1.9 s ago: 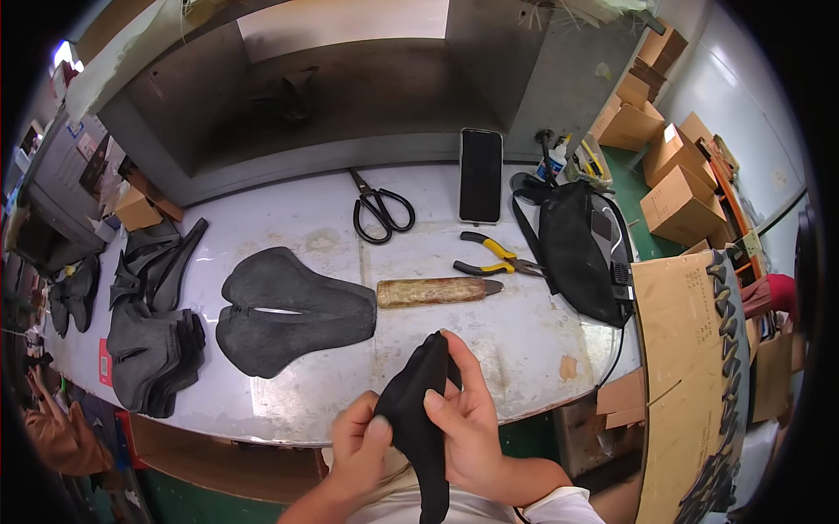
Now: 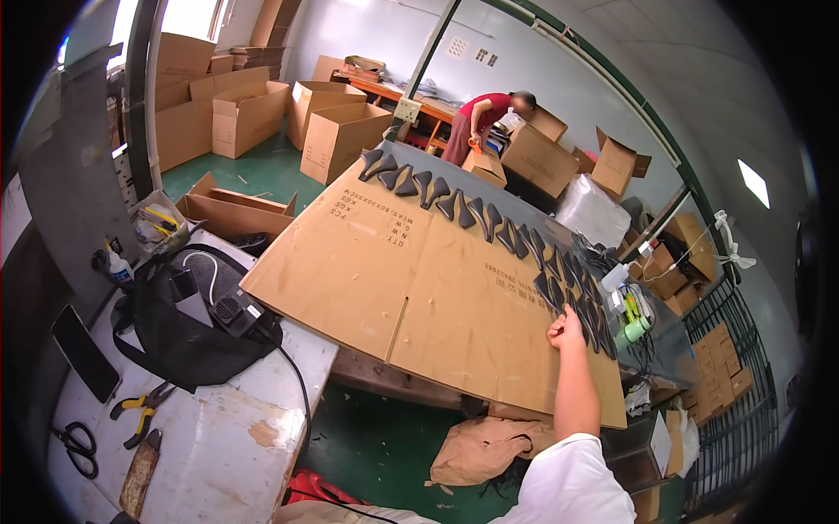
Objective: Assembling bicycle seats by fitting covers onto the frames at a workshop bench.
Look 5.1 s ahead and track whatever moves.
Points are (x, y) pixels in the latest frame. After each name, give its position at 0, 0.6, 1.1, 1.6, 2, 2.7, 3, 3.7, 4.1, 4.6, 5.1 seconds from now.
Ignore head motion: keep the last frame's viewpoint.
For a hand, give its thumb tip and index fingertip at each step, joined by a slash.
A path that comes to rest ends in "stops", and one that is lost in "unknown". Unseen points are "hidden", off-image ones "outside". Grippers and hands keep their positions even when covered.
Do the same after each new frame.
black split saddle frame: (575, 296) (250, 456) outside outside outside outside outside hidden outside outside outside
thin tan tape strip: hidden (159, 380) outside (214, 448) (226, 503) outside outside (239, 523) outside outside (326, 468)
right hand: (568, 302)/(563, 318) (340, 471)/(359, 477) (234, 519)/outside (211, 469)/(228, 487) outside/(216, 519) outside outside outside outside outside outside

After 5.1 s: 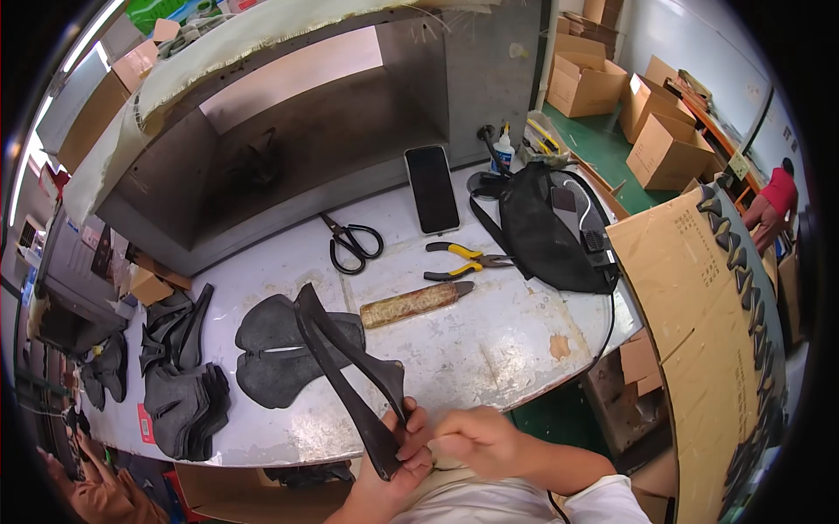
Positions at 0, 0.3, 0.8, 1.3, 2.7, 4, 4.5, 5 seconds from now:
black split saddle frame: (361, 386) (384, 416) (389, 416) (389, 416) (389, 416) hidden hidden (402, 458)
black slotted saddle cover: (294, 348) (294, 348) (294, 348) (288, 346) (404, 474) (379, 401) (379, 396) (390, 428)
thin tan tape strip: (578, 404) (604, 388) hidden hidden hidden hidden hidden hidden
left hand: (390, 409)/(410, 408) (326, 402)/(333, 411) (316, 398)/(311, 387) (349, 362)/(343, 360) (399, 517)/(402, 492) (354, 445)/(326, 400) (351, 437)/(314, 419) (337, 444)/(337, 427)
right hand: (440, 441)/(444, 446) (589, 408)/(590, 419) (590, 394)/(595, 394) (503, 389)/(496, 367) (466, 487)/(470, 472) (465, 392)/(481, 396) (464, 387)/(471, 378) (452, 361)/(402, 389)

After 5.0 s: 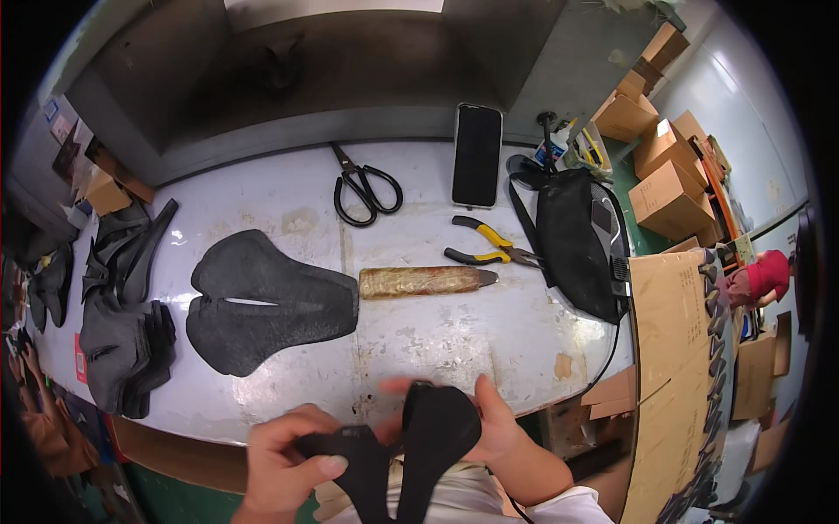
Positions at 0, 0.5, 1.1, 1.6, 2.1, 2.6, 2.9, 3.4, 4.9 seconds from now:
black split saddle frame: (387, 465) (408, 422) (500, 471) (550, 428) (558, 418) (553, 434) (538, 430) (510, 402) (450, 419)
black slotted saddle cover: (406, 452) (377, 410) (435, 481) (501, 499) (518, 491) (513, 497) (517, 493) (511, 455) (445, 401)
left hand: (325, 457)/(322, 431) outside/(441, 512) (339, 461)/(345, 449) (382, 463)/(393, 452) (405, 463)/(412, 454) (414, 472)/(418, 463) (411, 477)/(406, 476) (412, 480)/(428, 443) (401, 420)/(365, 364)
right hand: (481, 372)/(407, 389) (459, 447)/(459, 417) (553, 437)/(541, 396) (490, 475)/(470, 462) (448, 482)/(430, 454) (438, 482)/(437, 473) (439, 478)/(436, 467) (450, 457)/(439, 451) (440, 450)/(420, 438)

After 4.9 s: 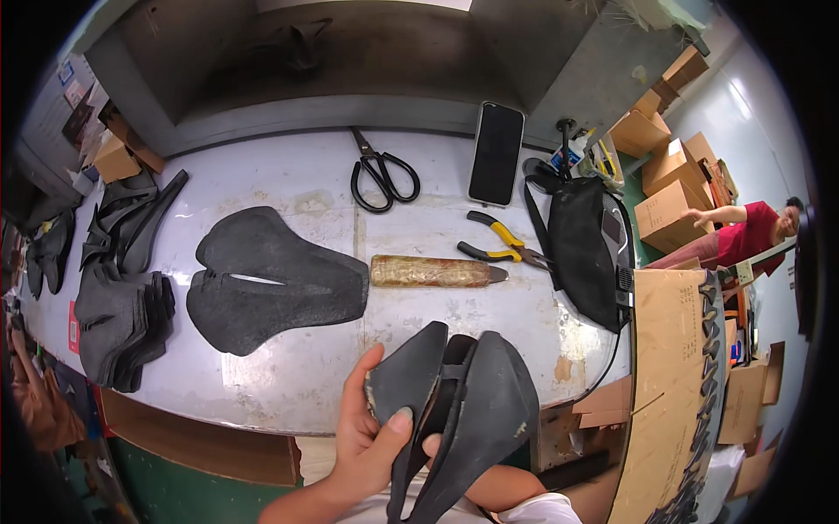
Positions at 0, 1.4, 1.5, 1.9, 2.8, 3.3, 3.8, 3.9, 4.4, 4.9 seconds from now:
black split saddle frame: (450, 413) (440, 472) (434, 471) (423, 483) (420, 492) (442, 443) (423, 418) (406, 416) (396, 444) (416, 461)
black slotted saddle cover: (448, 393) (467, 463) (459, 468) (423, 492) (420, 502) (442, 433) (426, 418) (413, 417) (403, 416) (435, 449)
left hand: (404, 409)/(370, 350) (400, 486)/(408, 408) (394, 494)/(398, 412) (411, 484)/(432, 439) (416, 484)/(427, 458) (410, 466)/(403, 402) (428, 482)/(364, 386) (421, 481)/(347, 387) (298, 479)/(309, 461) (389, 479)/(392, 404)
right hand: (440, 443)/(419, 430) (451, 459)/(453, 444) (447, 462)/(451, 449) (424, 479)/(436, 461) (424, 496)/(446, 479) (416, 469)/(475, 366) (442, 455)/(442, 446) (429, 475)/(433, 463) (507, 371)/(463, 404) (426, 442)/(417, 435)

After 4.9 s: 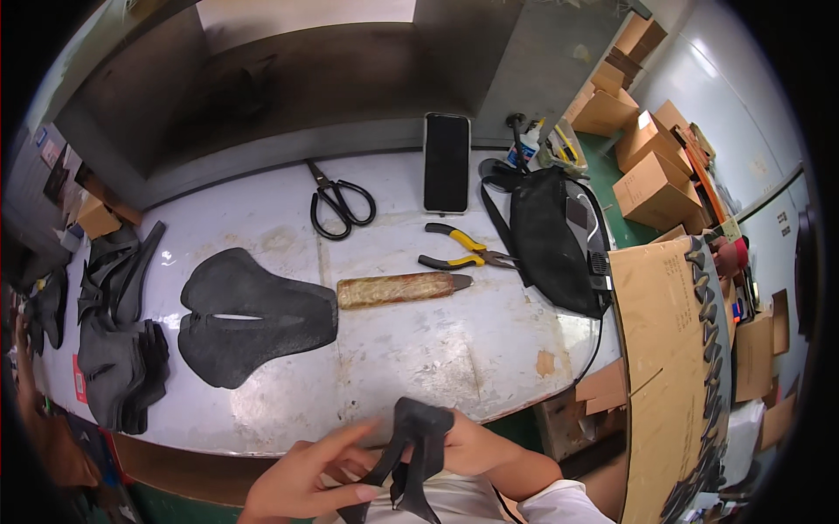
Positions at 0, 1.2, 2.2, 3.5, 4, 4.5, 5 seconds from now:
black split saddle frame: (400, 472) (421, 489) (422, 480) (428, 461) (413, 435) (404, 431) (379, 393)
black slotted saddle cover: (417, 458) (427, 481) (422, 486) (419, 481) (409, 454) (401, 447) (385, 392)
left hand: (375, 490)/(368, 420) (399, 491)/(410, 450) (395, 488)/(399, 446) (390, 493)/(393, 454) (385, 484)/(358, 420) (379, 473)/(358, 422) (358, 444)/(325, 392)
right hand: (408, 452)/(399, 447) (419, 462)/(427, 446) (409, 479)/(406, 452) (420, 453)/(393, 459) (399, 480)/(371, 430) (387, 493)/(364, 420) (405, 462)/(400, 487)

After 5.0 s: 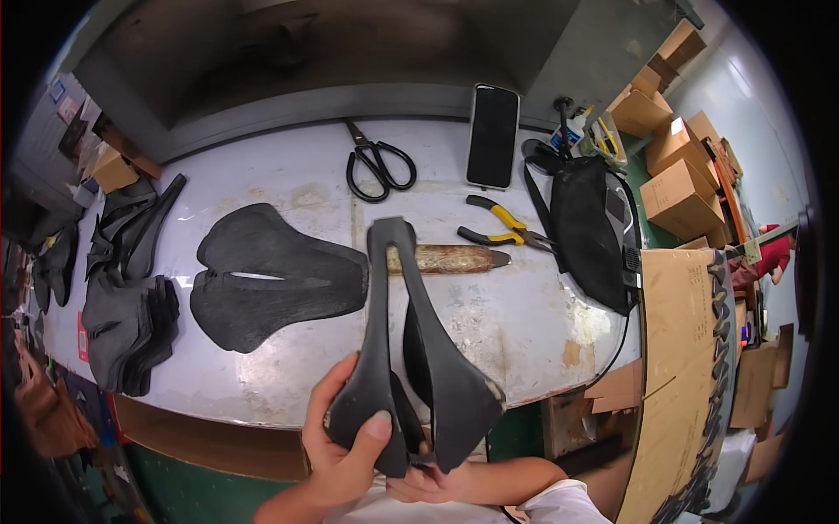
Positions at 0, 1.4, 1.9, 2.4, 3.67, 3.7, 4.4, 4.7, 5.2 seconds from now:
black split saddle frame: (409, 367) (341, 344) (361, 362) (272, 412) (334, 477) (335, 484) (340, 466) (337, 466) (332, 478)
black slotted saddle cover: (416, 367) (336, 316) (368, 349) (217, 329) (319, 408) (320, 411) (394, 421) (392, 427) (367, 452)
left hand: (383, 420)/(352, 361) (333, 399)/(283, 347) (360, 419)/(305, 358) (290, 393)/(290, 352) (394, 444)/(385, 378) (393, 444)/(387, 377) (376, 470)/(393, 395) (377, 482)/(406, 409) (321, 394)/(344, 348)
right hand: (428, 442)/(419, 469) (386, 512)/(398, 425) (424, 417)/(443, 376) (412, 487)/(410, 453) (379, 403)/(386, 415) (376, 406)/(380, 422) (392, 439)/(383, 451) (429, 419)/(393, 439) (435, 418)/(384, 420)

